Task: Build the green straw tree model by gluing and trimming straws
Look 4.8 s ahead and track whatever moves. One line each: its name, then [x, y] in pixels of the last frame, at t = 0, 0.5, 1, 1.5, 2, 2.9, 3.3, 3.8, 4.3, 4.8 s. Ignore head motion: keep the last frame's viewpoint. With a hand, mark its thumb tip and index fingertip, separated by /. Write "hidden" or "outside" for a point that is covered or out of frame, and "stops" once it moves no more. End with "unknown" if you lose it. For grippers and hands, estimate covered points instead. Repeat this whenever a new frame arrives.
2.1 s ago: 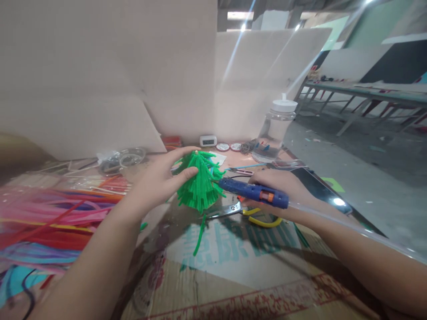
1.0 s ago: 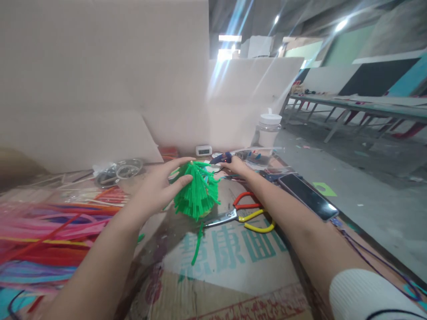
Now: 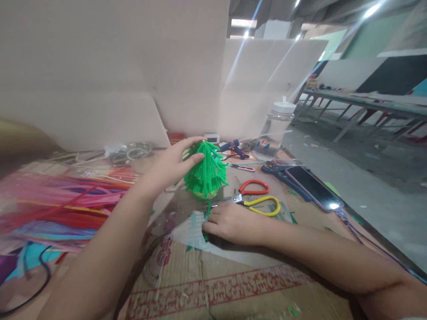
short green straw piece: [207, 222] [236, 170] [234, 191] [231, 191] [229, 191] [228, 191] [226, 193] [226, 192] [225, 193] [223, 191]
left hand: [205, 153]/[205, 139] [205, 154]/[206, 141] [206, 155]/[207, 142] [208, 157]/[210, 143] [210, 158]/[211, 143] [208, 158]/[211, 144] [209, 159]/[211, 143] [209, 159]/[211, 144] [209, 160]/[212, 144] [209, 163]/[212, 145]
right hand: [209, 230]/[212, 232] [237, 179]/[236, 174] [226, 181]/[230, 189] [225, 180]/[229, 188] [223, 178]/[227, 186] [223, 181]/[224, 191] [221, 182]/[220, 192] [222, 180]/[222, 192] [221, 184]/[223, 191] [223, 180]/[228, 191]

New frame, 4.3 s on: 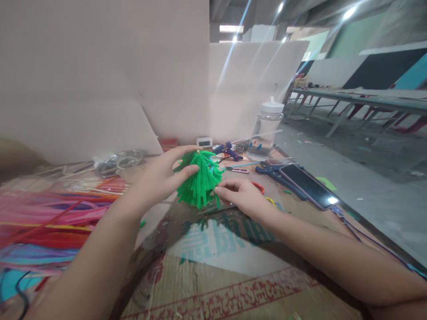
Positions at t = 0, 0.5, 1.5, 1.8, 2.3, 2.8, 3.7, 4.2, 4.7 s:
green straw tree model: [199, 180] [200, 179] [208, 184] [208, 183] [207, 183] [201, 174] [201, 174] [203, 174] [205, 176]
short green straw piece: [218, 198] [216, 196] [214, 202] [214, 201] [215, 201] [214, 187] [214, 187] [213, 187] [213, 191]
left hand: [197, 165]/[200, 149] [197, 169]/[201, 150] [213, 183]/[216, 153] [211, 183]/[214, 153] [214, 179]/[215, 150] [177, 144]/[179, 155] [198, 159]/[192, 145] [208, 172]/[200, 139] [213, 175]/[205, 141]
right hand: [212, 190]/[215, 197] [214, 186]/[220, 197] [216, 187]/[219, 193] [217, 188]/[218, 193] [224, 176]/[222, 191] [232, 169]/[236, 185] [228, 179]/[223, 178] [223, 178]/[223, 185] [217, 185]/[216, 189]

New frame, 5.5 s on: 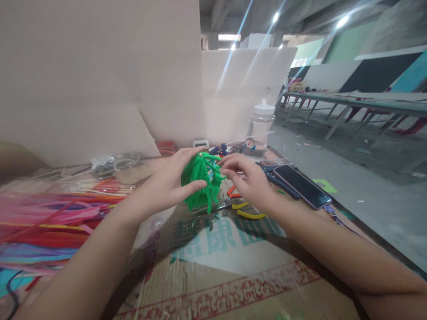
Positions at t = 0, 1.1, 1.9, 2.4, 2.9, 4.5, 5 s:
green straw tree model: [203, 181] [200, 181] [196, 176] [200, 177] [200, 177] [196, 176] [199, 175]
short green straw piece: [209, 197] [207, 196] [204, 190] [208, 194] [211, 193] hidden hidden
scissors with red and yellow handles: [230, 204] [230, 204] [230, 204] [230, 204] [230, 204] [239, 212] [246, 201]
left hand: [207, 182]/[206, 149] [203, 181]/[202, 148] [193, 166]/[194, 144] [200, 175]/[199, 146] [202, 175]/[200, 148] [187, 158]/[192, 146] [193, 160]/[198, 146]
right hand: [223, 169]/[222, 173] [240, 146]/[238, 159] [239, 158]/[241, 167] [207, 190]/[214, 200] [207, 191]/[212, 198] [251, 218]/[233, 215] unknown

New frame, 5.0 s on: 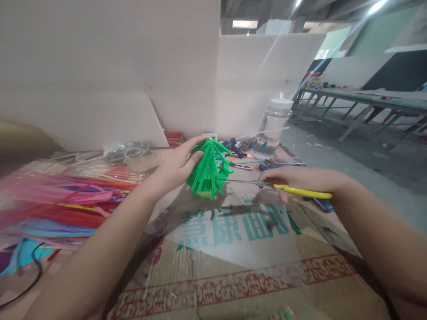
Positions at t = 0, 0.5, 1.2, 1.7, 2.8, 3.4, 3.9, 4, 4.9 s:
scissors with red and yellow handles: [257, 198] [264, 188] [245, 204] stops
left hand: [205, 152]/[211, 138] [216, 169]/[212, 141] [208, 164]/[210, 139] [210, 168]/[214, 142] [211, 164]/[210, 137] [198, 143]/[198, 139] [223, 166]/[217, 159] [219, 162]/[213, 161] [226, 172]/[227, 175]

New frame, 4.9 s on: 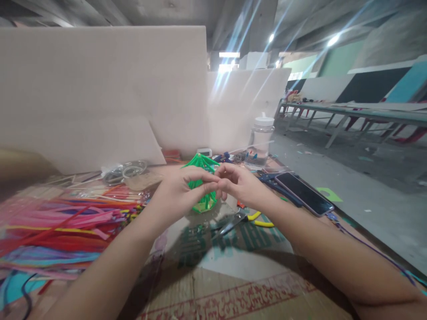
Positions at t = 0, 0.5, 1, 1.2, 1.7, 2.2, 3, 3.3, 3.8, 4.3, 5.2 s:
left hand: [219, 184]/[221, 187] [161, 146]/[154, 168] [159, 156]/[170, 152] [168, 156]/[176, 152] [175, 158]/[175, 158] [179, 157]/[183, 149] [201, 177]/[204, 156] [203, 177]/[205, 157] [203, 180]/[203, 154] stops
right hand: [212, 181]/[217, 182] [225, 160]/[223, 172] [222, 167]/[217, 170] [218, 171]/[219, 178] [224, 178]/[224, 184] [210, 170]/[208, 174] [209, 177]/[206, 178] [209, 177]/[206, 179] [216, 169]/[216, 173] [209, 187]/[210, 193] [207, 188]/[209, 190]

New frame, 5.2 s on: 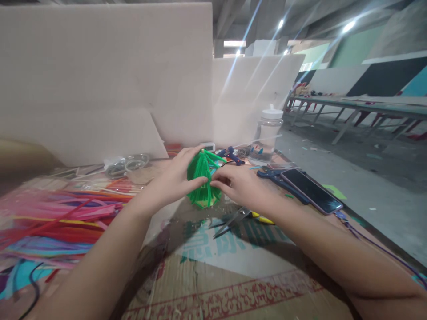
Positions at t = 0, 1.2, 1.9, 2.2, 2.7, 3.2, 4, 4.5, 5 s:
scissors with red and yellow handles: [245, 212] [245, 212] [245, 212] [245, 212] [245, 212] [245, 211] [263, 191] [263, 195] [258, 196]
left hand: [207, 177]/[207, 147] [210, 174]/[206, 148] [209, 174]/[206, 147] [209, 172]/[204, 147] [205, 172]/[202, 146] [204, 167]/[202, 145] [205, 168]/[202, 146] [212, 175]/[212, 149] [213, 177]/[214, 151]
right hand: [211, 183]/[212, 185] [212, 182]/[213, 186] [212, 182]/[214, 185] [213, 179]/[217, 186] [215, 179]/[216, 181] [270, 213]/[243, 202] [272, 207]/[255, 193] [271, 211]/[255, 197] [264, 211]/[256, 202]

